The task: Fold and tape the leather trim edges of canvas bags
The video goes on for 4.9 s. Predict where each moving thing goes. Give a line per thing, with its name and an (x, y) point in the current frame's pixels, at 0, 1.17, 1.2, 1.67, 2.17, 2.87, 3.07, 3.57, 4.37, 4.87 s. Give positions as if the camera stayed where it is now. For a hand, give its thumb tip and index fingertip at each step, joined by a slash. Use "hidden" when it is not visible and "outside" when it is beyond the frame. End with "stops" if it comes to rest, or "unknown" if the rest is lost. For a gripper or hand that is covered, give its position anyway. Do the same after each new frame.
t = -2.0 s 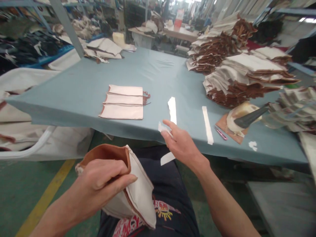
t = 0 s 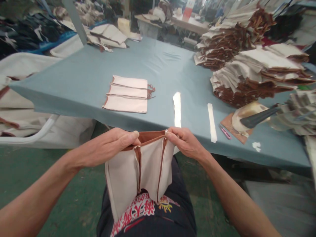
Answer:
canvas bag with brown leather trim: (141, 170) (148, 164) (148, 164) (157, 168) (148, 162) (156, 169) (156, 170) (149, 174) (149, 177) (145, 174)
white tape strip: (175, 149) (172, 149) (171, 150) (194, 147) (157, 127) (171, 144) (168, 148) (162, 149) (158, 155) (159, 166)
left hand: (140, 136)/(136, 156) (119, 158)/(129, 155) (125, 159)/(134, 156) (162, 173)/(155, 179) (140, 159)/(144, 161) (147, 151)/(145, 163) (150, 153)/(149, 164) (145, 154)/(145, 169) (143, 151)/(141, 166) (146, 150)/(145, 166)
right hand: (165, 133)/(173, 143) (163, 155)/(166, 159) (160, 157)/(163, 160) (189, 127)/(185, 123) (160, 150)/(145, 138) (153, 152)/(155, 148) (148, 156)/(156, 153) (145, 154)/(151, 154) (141, 156)/(146, 156) (144, 162)/(149, 164)

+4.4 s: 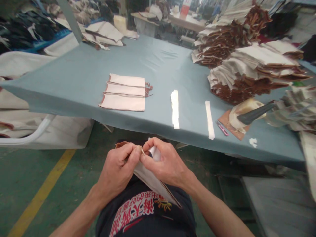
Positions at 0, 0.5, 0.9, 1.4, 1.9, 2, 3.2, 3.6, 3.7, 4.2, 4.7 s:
canvas bag with brown leather trim: (146, 174) (142, 172) (143, 171) (135, 162) (142, 179) (142, 180) (126, 169) (128, 170) (134, 167) (143, 166) (139, 167)
white tape strip: (155, 153) (156, 163) (157, 165) (154, 166) (152, 156) (148, 157) (137, 168) (140, 168) (150, 159) (150, 156) (147, 159)
left hand: (139, 149)/(138, 164) (143, 148)/(142, 164) (147, 157)/(140, 169) (149, 155)/(151, 163) (138, 157)/(141, 160) (144, 157)/(146, 161) (132, 165)/(127, 183) (130, 178)/(133, 186) (132, 170)/(135, 180) (143, 155)/(147, 164) (140, 154)/(137, 170)
right hand: (138, 154)/(143, 154) (141, 160)/(146, 161) (150, 167)/(148, 165) (152, 162)/(143, 147) (155, 147)/(142, 142) (152, 151)/(140, 143) (139, 167)/(139, 171) (142, 163)/(143, 168) (150, 156)/(151, 161) (147, 154)/(151, 159) (143, 155)/(147, 159)

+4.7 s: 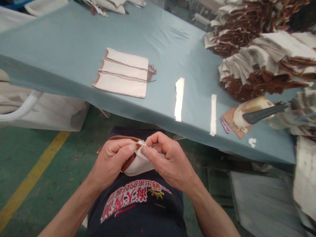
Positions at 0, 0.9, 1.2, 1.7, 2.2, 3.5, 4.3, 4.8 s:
canvas bag with brown leather trim: (134, 160) (130, 152) (125, 146) (127, 151) (126, 158) (125, 154) (124, 168) (123, 166)
white tape strip: (144, 151) (144, 147) (140, 150) (141, 159) (146, 169) (139, 160) (124, 180) (120, 181)
left hand: (137, 145)/(132, 162) (137, 149)/(139, 154) (134, 152)/(139, 157) (130, 155)/(134, 164) (138, 161)/(141, 171) (136, 143)/(131, 153) (121, 150)/(111, 170) (121, 159)/(111, 174)
right hand: (140, 147)/(145, 151) (137, 145)/(142, 148) (135, 148)/(142, 152) (132, 152)/(141, 155) (139, 148)/(141, 158) (148, 172)/(145, 163) (117, 169)/(138, 159) (122, 162)/(135, 164)

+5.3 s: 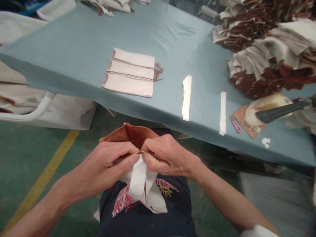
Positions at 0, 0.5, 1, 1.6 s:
left hand: (136, 154)/(138, 165) (131, 154)/(143, 154) (132, 157)/(142, 154) (140, 154)/(134, 164)

